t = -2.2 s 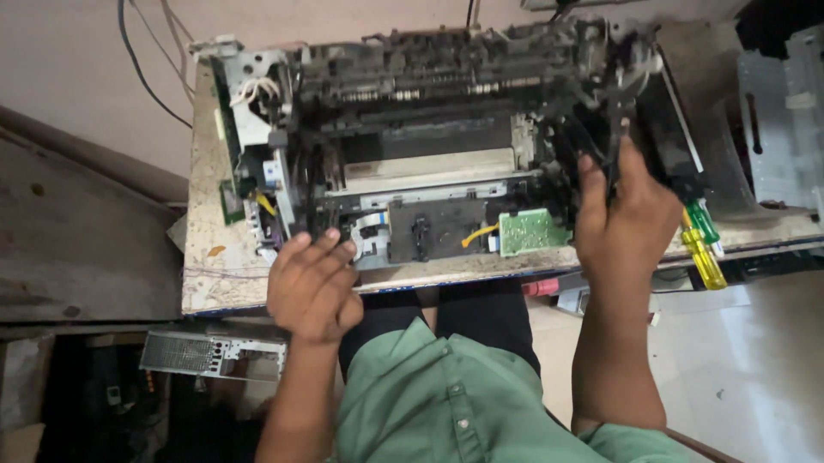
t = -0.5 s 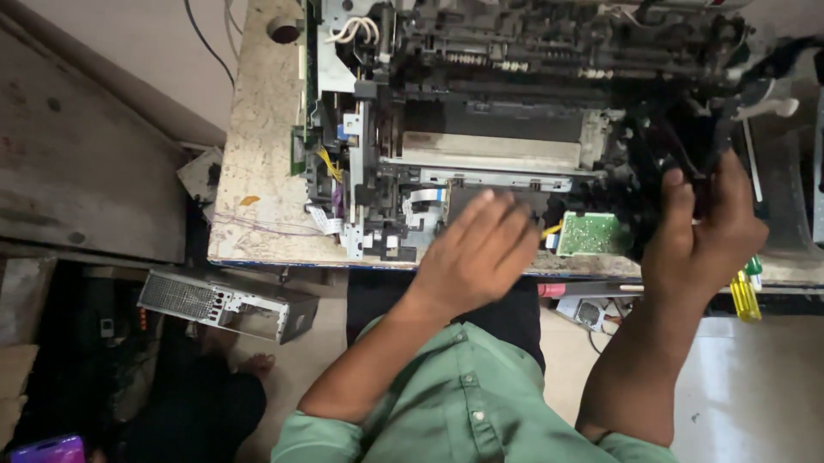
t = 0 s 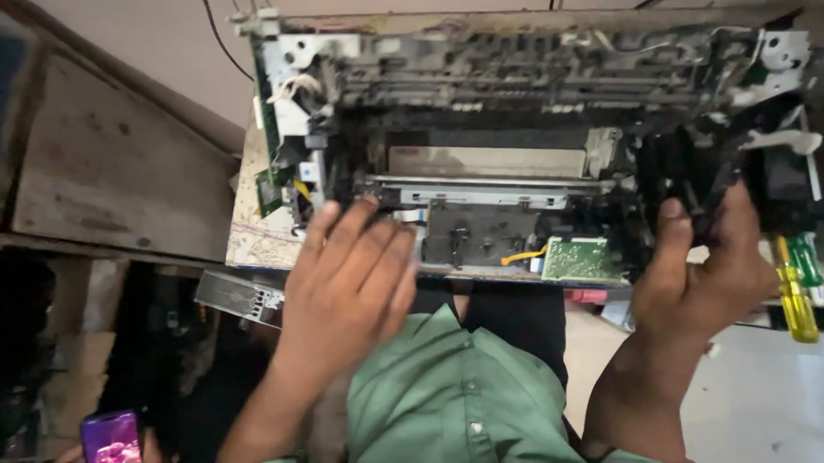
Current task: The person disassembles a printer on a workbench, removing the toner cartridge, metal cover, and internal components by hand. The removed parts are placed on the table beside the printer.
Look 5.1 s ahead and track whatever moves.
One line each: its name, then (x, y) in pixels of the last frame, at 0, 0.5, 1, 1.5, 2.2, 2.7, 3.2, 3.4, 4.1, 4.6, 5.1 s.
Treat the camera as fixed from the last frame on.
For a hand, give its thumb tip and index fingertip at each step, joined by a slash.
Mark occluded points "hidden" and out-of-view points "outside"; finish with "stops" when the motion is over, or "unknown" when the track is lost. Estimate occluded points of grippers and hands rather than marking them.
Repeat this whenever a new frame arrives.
open printer chassis: (509, 148) (515, 156) (505, 157) (495, 151) (500, 138) (495, 125) (497, 132) (497, 137) (495, 142) (494, 148) (486, 154)
left hand: (413, 261)/(401, 224) (426, 276)/(395, 182) (426, 276)/(396, 178) (427, 269)/(400, 168) (428, 263)/(405, 146) (423, 254)/(407, 118) (424, 259)/(410, 118) (418, 259)/(400, 123) (435, 265)/(433, 179) (458, 283)/(436, 206) (355, 191)/(281, 117)
right hand: (680, 208)/(709, 171) (672, 217)/(693, 179) (674, 218)/(695, 187) (664, 203)/(697, 173) (660, 185)/(698, 156) (652, 162)/(685, 137) (646, 168)/(686, 135) (651, 179)/(690, 149) (650, 189)/(689, 165) (671, 211)/(699, 184) (680, 209)/(711, 203)

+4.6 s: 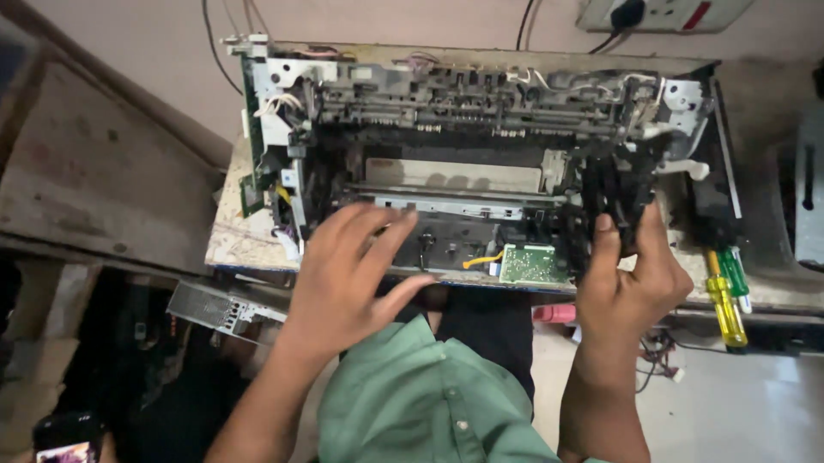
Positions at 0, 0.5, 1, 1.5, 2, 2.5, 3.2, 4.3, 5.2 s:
open printer chassis: (463, 161) (454, 163) (439, 155) (443, 165) (444, 166) (439, 150) (441, 150) (432, 157) (434, 156)
left hand: (427, 279)/(408, 203) (335, 191)/(272, 118) (339, 183)/(296, 102) (337, 190)/(293, 114) (337, 193)/(296, 121) (339, 173)/(294, 98) (337, 171)/(290, 100) (339, 184)/(296, 112) (341, 183)/(298, 106)
right hand: (614, 219)/(635, 195) (623, 219)/(647, 214) (485, 235)/(464, 199) (471, 228)/(460, 201) (475, 204)/(456, 180) (746, 218)/(788, 221) (668, 233)/(679, 231) (524, 224)/(523, 197) (519, 218)/(518, 182)

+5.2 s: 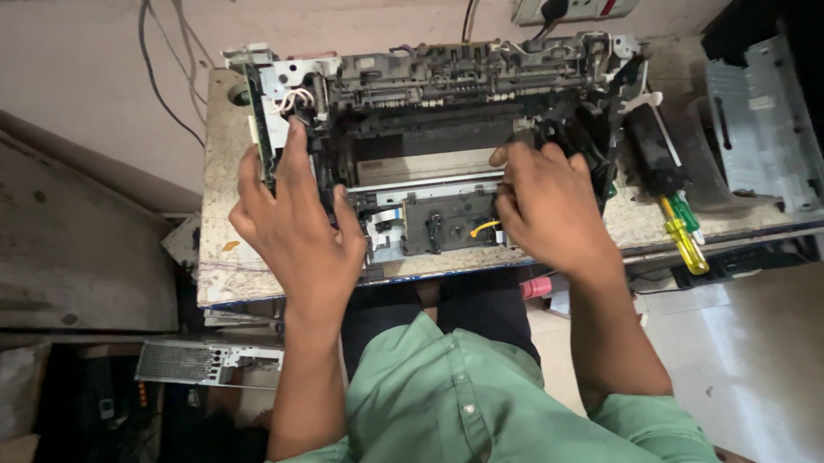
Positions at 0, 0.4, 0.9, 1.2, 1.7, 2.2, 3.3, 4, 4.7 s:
open printer chassis: (431, 152) (432, 151) (432, 149) (426, 131) (432, 132) (436, 129) (432, 120) (427, 122) (424, 124)
black laser scanner unit: (449, 221) (449, 221) (449, 221) (449, 221) (449, 221) (449, 221) (449, 221) (434, 184) (436, 169)
left hand: (342, 194)/(295, 123) (341, 191)/(292, 120) (336, 190)/(290, 124) (336, 176)/(284, 116) (328, 172)/(284, 101) (335, 176)/(293, 99) (336, 170)/(295, 92) (327, 145)/(296, 71) (380, 157)/(381, 136)
right hand: (508, 199)/(502, 166) (498, 199)/(496, 184) (506, 177)/(507, 165) (685, 175)/(712, 182) (633, 195)/(655, 210) (440, 257)/(437, 193) (442, 253)/(435, 176) (437, 189)/(443, 152) (435, 153)/(444, 134)

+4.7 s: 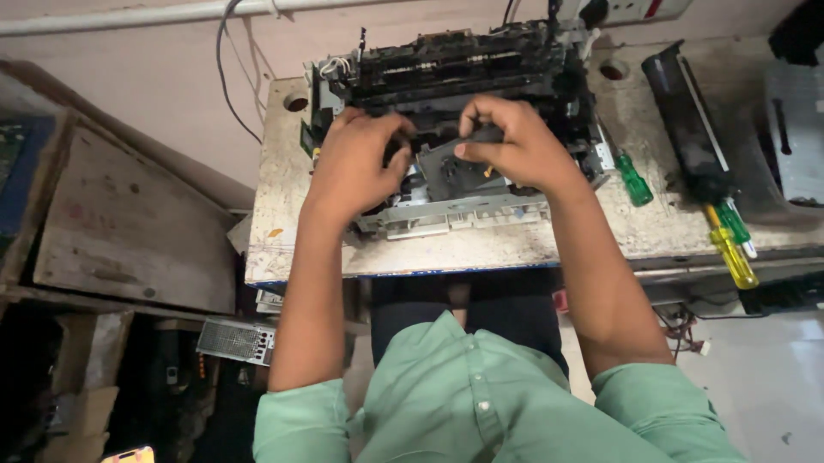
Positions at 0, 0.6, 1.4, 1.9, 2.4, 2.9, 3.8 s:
open printer chassis: (451, 126) (452, 125) (452, 127) (453, 126) (452, 134) (448, 130) (433, 66)
black laser scanner unit: (460, 168) (459, 166) (458, 165) (459, 152) (458, 109) (555, 114) (524, 30)
left hand: (408, 157)/(410, 137) (397, 167)/(427, 126) (400, 164)/(430, 135) (391, 168)/(431, 123) (386, 141)/(401, 101) (401, 177)/(397, 161) (395, 99)/(388, 91)
right hand: (461, 153)/(470, 136) (463, 148)/(486, 134) (462, 145)/(463, 135) (466, 135)/(457, 126) (473, 103)/(489, 68) (556, 126)/(592, 120) (534, 37)/(559, 20)

